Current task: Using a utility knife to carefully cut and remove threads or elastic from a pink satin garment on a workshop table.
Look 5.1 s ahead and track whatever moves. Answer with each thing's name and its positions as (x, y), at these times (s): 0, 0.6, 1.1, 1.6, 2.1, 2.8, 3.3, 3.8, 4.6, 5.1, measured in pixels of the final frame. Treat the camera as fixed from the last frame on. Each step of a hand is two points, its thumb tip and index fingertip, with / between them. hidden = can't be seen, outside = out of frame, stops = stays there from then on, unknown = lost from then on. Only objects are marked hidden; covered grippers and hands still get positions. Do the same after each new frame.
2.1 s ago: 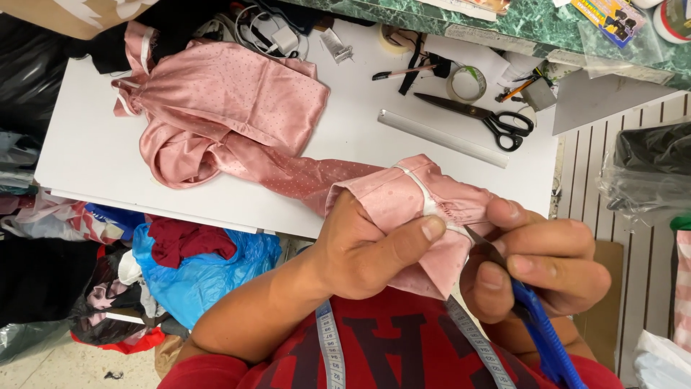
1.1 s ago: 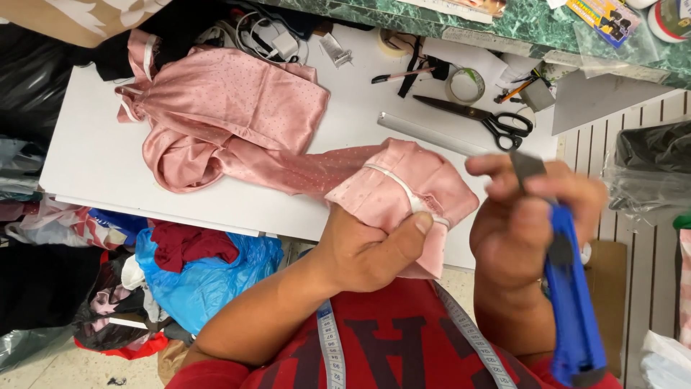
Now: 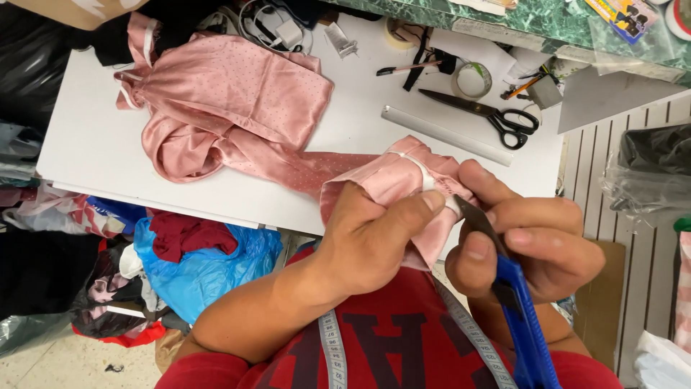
blue utility knife: (517, 308) (518, 304) (497, 297) (534, 324) (529, 315) (575, 281) (488, 219) (493, 223) (494, 285) (501, 277)
left hand: (434, 191)/(410, 220) (442, 202)/(452, 200) (442, 210)/(426, 239) (448, 224)/(476, 194) (444, 220)/(428, 233) (420, 210)/(405, 221) (402, 159)/(407, 174) (406, 166)/(407, 175) (405, 160)/(385, 201) (432, 181)/(448, 201)
right hand: (486, 237)/(527, 233) (486, 252)/(516, 256) (474, 239)/(508, 258) (513, 280)/(538, 287) (501, 266)/(531, 276) (550, 228)/(547, 196) (407, 157)/(432, 168) (410, 166)/(437, 175) (436, 216)/(463, 207) (456, 223)/(481, 223)

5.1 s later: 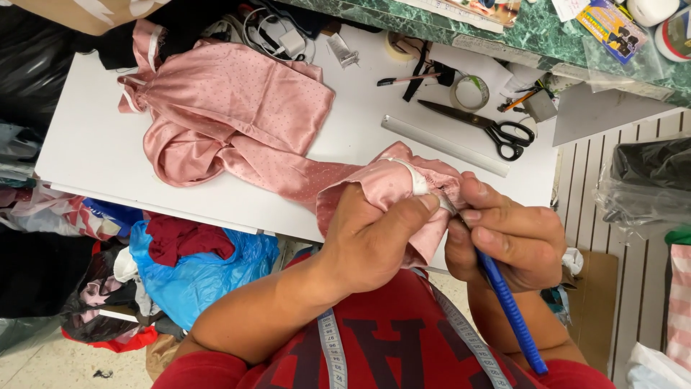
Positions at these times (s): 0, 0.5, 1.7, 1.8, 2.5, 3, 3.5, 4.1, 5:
blue utility knife: (499, 286) (517, 304) (523, 303) (519, 303) (513, 299) (573, 292) (508, 234) (532, 290) (489, 283)
left hand: (434, 193)/(449, 211) (433, 201)/(466, 185) (451, 212)/(487, 183) (451, 214)/(481, 185) (456, 222)/(490, 185) (420, 209)/(421, 205) (415, 180)/(404, 197) (400, 177)/(395, 207) (437, 195)/(418, 245)
right hand: (456, 233)/(480, 234) (482, 251)/(497, 249) (512, 260)/(535, 265) (499, 257)/(525, 262) (486, 246)/(514, 258) (579, 256)/(579, 230) (419, 180)/(456, 185) (460, 229)/(475, 212) (447, 239)/(467, 243)

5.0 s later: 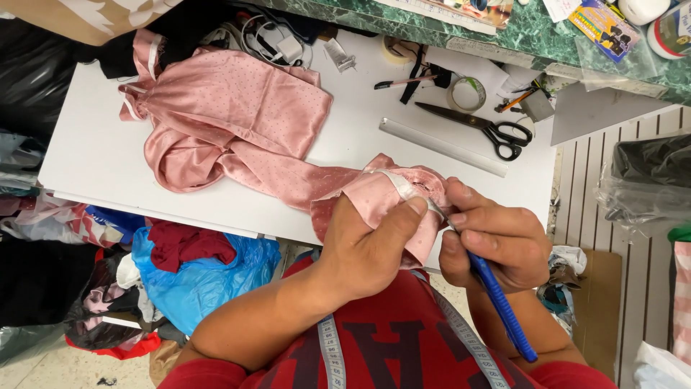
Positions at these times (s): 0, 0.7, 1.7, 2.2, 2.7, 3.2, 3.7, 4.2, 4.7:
pink satin garment: (266, 158) (270, 161) (270, 159) (264, 159) (266, 164) (319, 159) (361, 165) (339, 160) (323, 146)
blue utility knife: (487, 283) (506, 290) (509, 239) (479, 245) (506, 233) (582, 292) (608, 279) (593, 284) (565, 269)
left hand: (430, 197)/(413, 246) (440, 212)/(469, 188) (418, 207)/(408, 215) (367, 218)/(364, 230) (405, 194)/(399, 217) (490, 171)/(481, 215) (555, 198)/(546, 239) (534, 188)/(534, 219) (505, 183)/(488, 220)
right hand: (444, 239)/(464, 243) (484, 254)/(507, 251) (428, 189)/(449, 182) (399, 202)/(424, 200) (430, 174)/(452, 174) (521, 236)/(532, 221) (544, 234)/(574, 236) (543, 239)/(566, 243) (525, 222)/(553, 221)

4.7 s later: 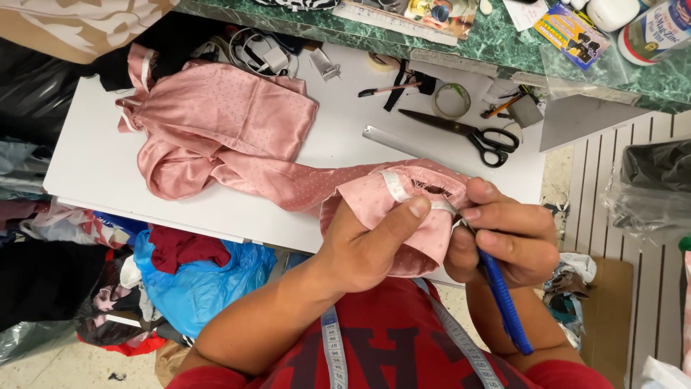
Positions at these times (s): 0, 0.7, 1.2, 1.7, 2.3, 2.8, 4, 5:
pink satin garment: (256, 162) (274, 173) (275, 190) (259, 166) (262, 174) (251, 168) (246, 163) (250, 161)
blue utility knife: (496, 283) (530, 299) (523, 299) (502, 286) (494, 236) (498, 268) (479, 280) (489, 276)
left hand: (423, 199)/(411, 234) (442, 222)/(424, 249) (434, 240)/(460, 204) (402, 228)/(420, 224) (411, 213)/(406, 225) (382, 195)/(378, 220) (410, 208)/(420, 219) (417, 212)/(442, 197)
right hand: (462, 235)/(484, 235) (519, 267)/(533, 263) (503, 274)/(519, 274) (468, 252)/(487, 258) (410, 187)/(436, 188) (427, 224)/(441, 206) (433, 239)/(455, 247) (460, 236)/(480, 237)

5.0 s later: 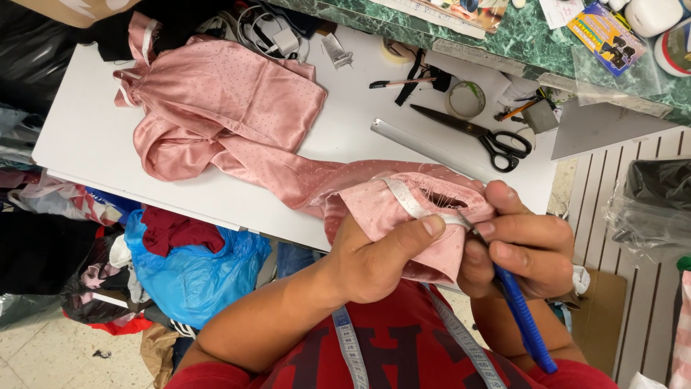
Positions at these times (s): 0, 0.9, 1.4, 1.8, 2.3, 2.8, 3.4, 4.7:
blue utility knife: (510, 294) (513, 252) (510, 245) (519, 230) (503, 224) (505, 295) (503, 317) (522, 333)
left hand: (437, 219)/(464, 204) (421, 201)/(431, 185) (396, 204)/(388, 226) (404, 190)/(401, 211) (399, 178)/(394, 202) (420, 218)/(413, 240) (433, 232)/(442, 245) (435, 248)/(466, 236)
right hand: (480, 248)/(503, 251) (436, 186)/(461, 192) (431, 183)/(457, 190) (429, 171)/(452, 180) (406, 176)/(435, 173) (446, 242)/(475, 233) (457, 260)/(476, 259) (482, 287)/(493, 287)

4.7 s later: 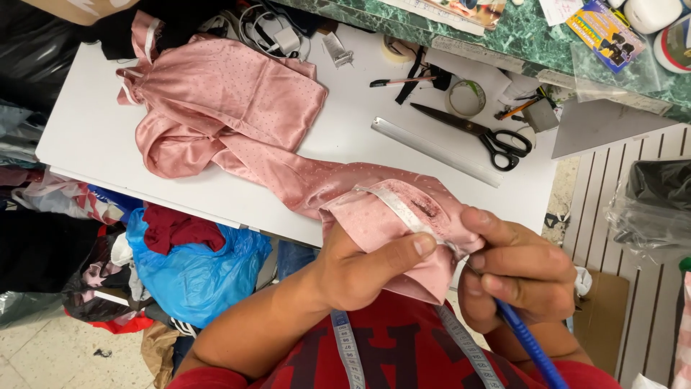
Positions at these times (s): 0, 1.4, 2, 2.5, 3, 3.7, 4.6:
blue utility knife: (516, 326) (508, 312) (530, 306) (505, 298) (493, 288) (486, 212) (473, 227)
left hand: (430, 240)/(461, 229) (436, 230)/(429, 257) (429, 215)/(418, 241) (430, 209)/(448, 213) (429, 212)/(449, 213) (401, 201)/(395, 220) (377, 230)/(378, 216)
right hand: (478, 281)/(488, 281) (467, 267)/(491, 266) (507, 262)/(531, 249) (488, 246)/(521, 252) (464, 231)/(483, 232) (393, 186)/(417, 184) (383, 205)/(403, 192)

